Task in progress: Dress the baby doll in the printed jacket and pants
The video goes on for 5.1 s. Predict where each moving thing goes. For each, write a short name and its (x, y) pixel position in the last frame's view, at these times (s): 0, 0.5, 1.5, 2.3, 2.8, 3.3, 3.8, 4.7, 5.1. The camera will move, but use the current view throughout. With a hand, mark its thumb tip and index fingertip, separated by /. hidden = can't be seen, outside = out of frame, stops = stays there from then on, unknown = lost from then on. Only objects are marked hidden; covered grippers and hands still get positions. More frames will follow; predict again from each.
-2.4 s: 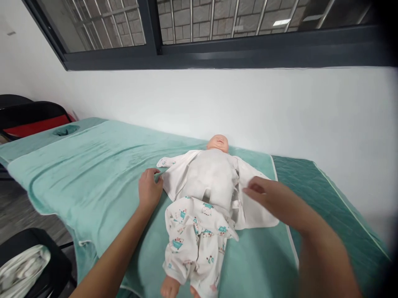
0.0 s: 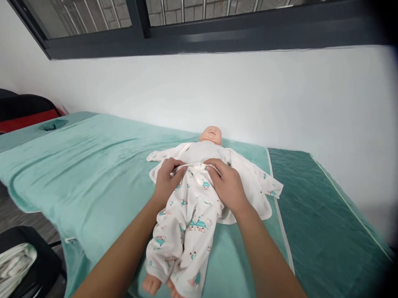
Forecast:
white printed baby pants: (187, 219) (187, 215) (196, 219) (194, 219) (194, 214) stops
left hand: (184, 167)/(184, 166) (180, 155)/(178, 155) (177, 160)/(176, 165) (186, 170)/(182, 169) (189, 152)/(183, 156) (181, 156)/(176, 159) (182, 172)/(186, 169) (182, 172)/(189, 165) (183, 170)/(190, 161)
right hand: (210, 167)/(204, 165) (216, 176)/(226, 182) (224, 167)/(226, 170) (222, 168)/(223, 170) (221, 168)/(222, 170) (224, 165)/(231, 174) (226, 181)/(226, 177) (218, 177)/(214, 163) (217, 178)/(214, 162)

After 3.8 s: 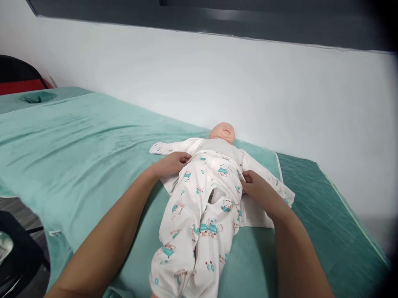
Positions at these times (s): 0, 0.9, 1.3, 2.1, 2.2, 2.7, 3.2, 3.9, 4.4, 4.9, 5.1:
left hand: (192, 169)/(195, 166) (192, 170)/(200, 162) (192, 167)/(201, 158) (193, 173)/(201, 163) (193, 172)/(201, 163) (198, 168)/(200, 159) (196, 162)/(198, 157) (193, 150)/(198, 147) (202, 155)/(202, 154) stops
right hand: (238, 184)/(238, 180) (234, 180)/(229, 163) (232, 181)/(229, 162) (230, 186)/(229, 163) (231, 184)/(231, 165) (239, 174)/(238, 170) (241, 169)/(238, 166) (237, 165)/(240, 164) (236, 162)/(234, 162) stops

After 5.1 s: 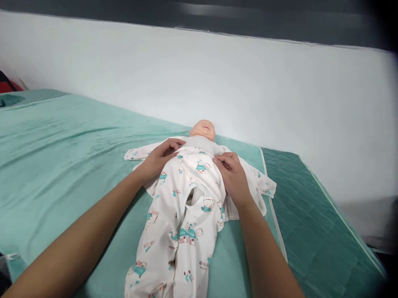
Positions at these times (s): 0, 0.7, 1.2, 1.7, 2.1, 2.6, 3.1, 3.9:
white printed baby pants: (183, 215) (183, 213) (186, 210) (188, 210) (189, 210) (188, 211) stops
left hand: (180, 154)/(179, 153) (182, 144)/(180, 146) (190, 143)/(187, 144) (185, 136)/(184, 139) (188, 140)/(196, 140) (175, 149)/(182, 146) (173, 164)/(178, 162) (178, 163)/(185, 158)
right hand: (215, 159)/(213, 161) (217, 156)/(220, 164) (219, 160)/(218, 161) (219, 152)/(219, 157) (217, 156)/(215, 149) (219, 177)/(219, 165) (217, 174)/(215, 167) (210, 177)/(212, 170)

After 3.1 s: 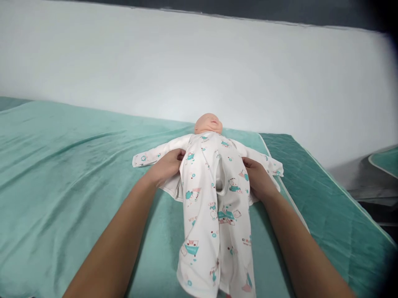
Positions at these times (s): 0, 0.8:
left hand: (189, 164)/(193, 161) (197, 162)/(201, 156)

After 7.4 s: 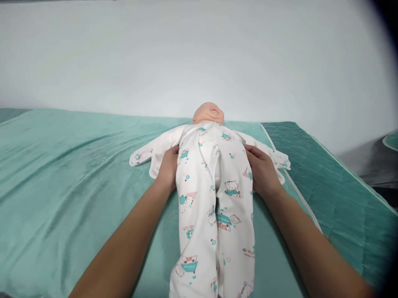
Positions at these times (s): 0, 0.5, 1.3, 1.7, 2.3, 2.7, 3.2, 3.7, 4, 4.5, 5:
white printed baby pants: (215, 203) (218, 202) (216, 202) (217, 204) (213, 220) (206, 224) (206, 224) (206, 224) (209, 228) (212, 212) (212, 215)
left hand: (191, 153)/(192, 154) (194, 149)/(197, 148) (181, 142)/(186, 138) (186, 139)/(195, 135) (184, 185)/(190, 179) (179, 190)/(185, 182) (181, 192)/(186, 181) (180, 190)/(184, 183) stops
right hand: (241, 148)/(238, 147) (241, 151)/(238, 147) (243, 146)/(235, 145) (241, 149)/(235, 144) (222, 289)/(217, 264) outside/(211, 290) outside outside outside (247, 297)/(240, 293) outside

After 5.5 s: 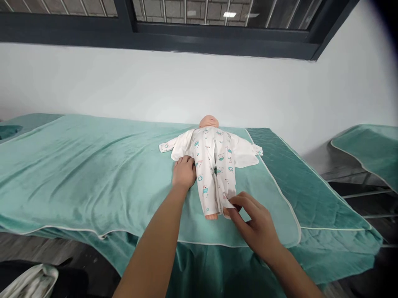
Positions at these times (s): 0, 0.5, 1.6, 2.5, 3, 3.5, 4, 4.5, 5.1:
white printed baby pants: (215, 170) (216, 171) (210, 166) (208, 174) stops
white printed baby jacket: (242, 149) (242, 149) (242, 149) (242, 149) (236, 155) (221, 148) (216, 156) (216, 156) (210, 156)
left hand: (194, 165)/(195, 162) (203, 171)/(205, 164) (202, 171)/(205, 164) (184, 169)/(186, 170) (169, 157)/(163, 158) (166, 157)/(164, 159) (170, 157)/(168, 161) (182, 151)/(184, 150) (201, 125)/(204, 129)
right hand: (229, 207)/(228, 207) (235, 169)/(231, 166) unknown

